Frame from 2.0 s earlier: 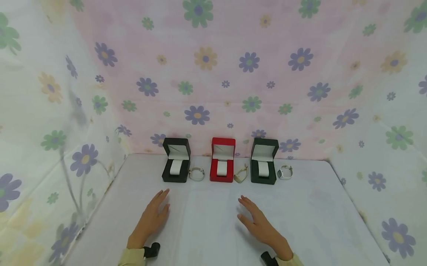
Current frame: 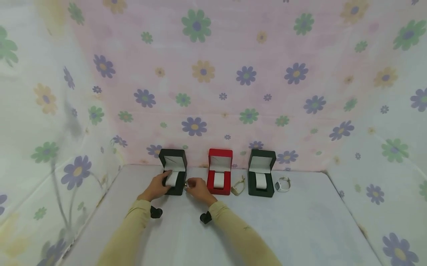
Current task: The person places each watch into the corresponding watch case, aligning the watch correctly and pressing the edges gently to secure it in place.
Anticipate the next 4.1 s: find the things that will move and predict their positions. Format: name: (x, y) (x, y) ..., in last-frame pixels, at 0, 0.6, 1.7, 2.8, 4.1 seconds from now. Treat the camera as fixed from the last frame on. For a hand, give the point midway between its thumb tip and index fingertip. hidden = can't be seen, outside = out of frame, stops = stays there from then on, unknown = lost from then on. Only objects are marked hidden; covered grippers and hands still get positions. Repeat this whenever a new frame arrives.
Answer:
white-strap watch with round gold-rimmed face: (187, 185) (187, 186) (188, 180) (196, 177) (226, 185)
white watch cushion: (172, 179) (172, 179) (171, 179) (172, 172) (212, 192)
left hand: (166, 179) (166, 178) (166, 177) (166, 173) (207, 194)
right hand: (182, 185) (182, 187) (183, 181) (192, 179) (220, 184)

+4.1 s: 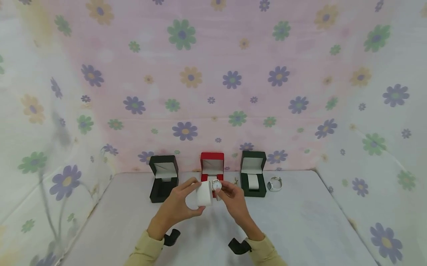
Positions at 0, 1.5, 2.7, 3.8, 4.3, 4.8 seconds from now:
white-strap watch with round gold-rimmed face: (217, 186) (226, 180) (226, 189) (227, 186) (225, 183) (222, 182)
white watch cushion: (204, 194) (217, 194) (220, 194) (222, 193) (221, 190) (218, 188)
left hand: (199, 196) (212, 198) (214, 196) (214, 195) (213, 192) (211, 191)
right hand: (212, 185) (221, 180) (223, 187) (224, 193) (226, 190) (226, 195)

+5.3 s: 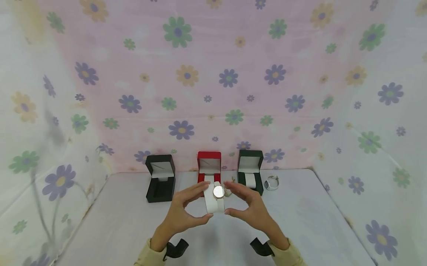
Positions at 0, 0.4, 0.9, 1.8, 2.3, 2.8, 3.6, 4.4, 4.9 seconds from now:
white-strap watch with round gold-rimmed face: (219, 192) (221, 199) (222, 202) (222, 208) (223, 208) (220, 210) stops
white watch cushion: (214, 198) (216, 204) (217, 207) (219, 214) (219, 214) (219, 215) (218, 216) stops
left hand: (206, 200) (207, 205) (209, 207) (211, 213) (212, 213) (212, 215) (210, 214) (210, 210) (208, 211)
right hand: (221, 196) (219, 203) (219, 206) (219, 212) (217, 211) (215, 213) (214, 211) (212, 207) (211, 207)

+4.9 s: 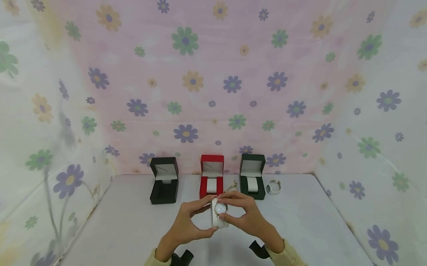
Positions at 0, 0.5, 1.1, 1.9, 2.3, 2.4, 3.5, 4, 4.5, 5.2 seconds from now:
white-strap watch with round gold-rimmed face: (220, 208) (220, 209) (219, 211) (216, 217) (214, 220) (213, 220) (206, 229) (201, 226) (195, 220) (187, 216)
white watch cushion: (219, 214) (219, 215) (218, 215) (216, 221) (214, 223) (213, 223) (206, 232) (202, 230) (195, 224) (187, 220)
left hand: (212, 211) (211, 212) (210, 213) (208, 218) (207, 221) (207, 222) (199, 230) (195, 228) (188, 222) (181, 218)
right hand: (214, 208) (214, 208) (216, 212) (216, 219) (214, 221) (214, 221) (206, 228) (201, 227) (194, 221) (187, 217)

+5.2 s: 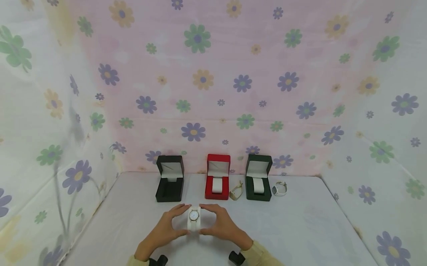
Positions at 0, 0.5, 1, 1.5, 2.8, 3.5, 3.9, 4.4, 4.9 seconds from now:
white-strap watch with round gold-rimmed face: (193, 216) (185, 204) (177, 192) (172, 183) stops
white watch cushion: (193, 219) (185, 207) (177, 196) (172, 186) stops
left hand: (187, 218) (178, 207) (170, 195) (165, 185) stops
right hand: (193, 217) (186, 207) (178, 195) (172, 186) stops

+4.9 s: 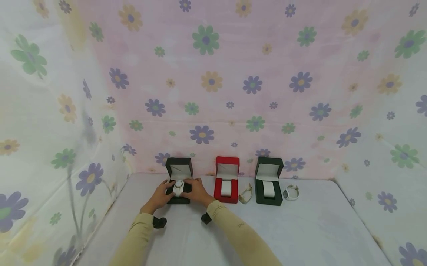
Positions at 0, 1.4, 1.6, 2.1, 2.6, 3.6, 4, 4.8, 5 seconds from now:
left hand: (171, 187) (160, 162) (163, 158) (166, 157) (166, 160) (165, 169) (165, 189) stops
right hand: (177, 187) (190, 164) (189, 160) (181, 159) (180, 162) (178, 172) (177, 192) (178, 194) (179, 196)

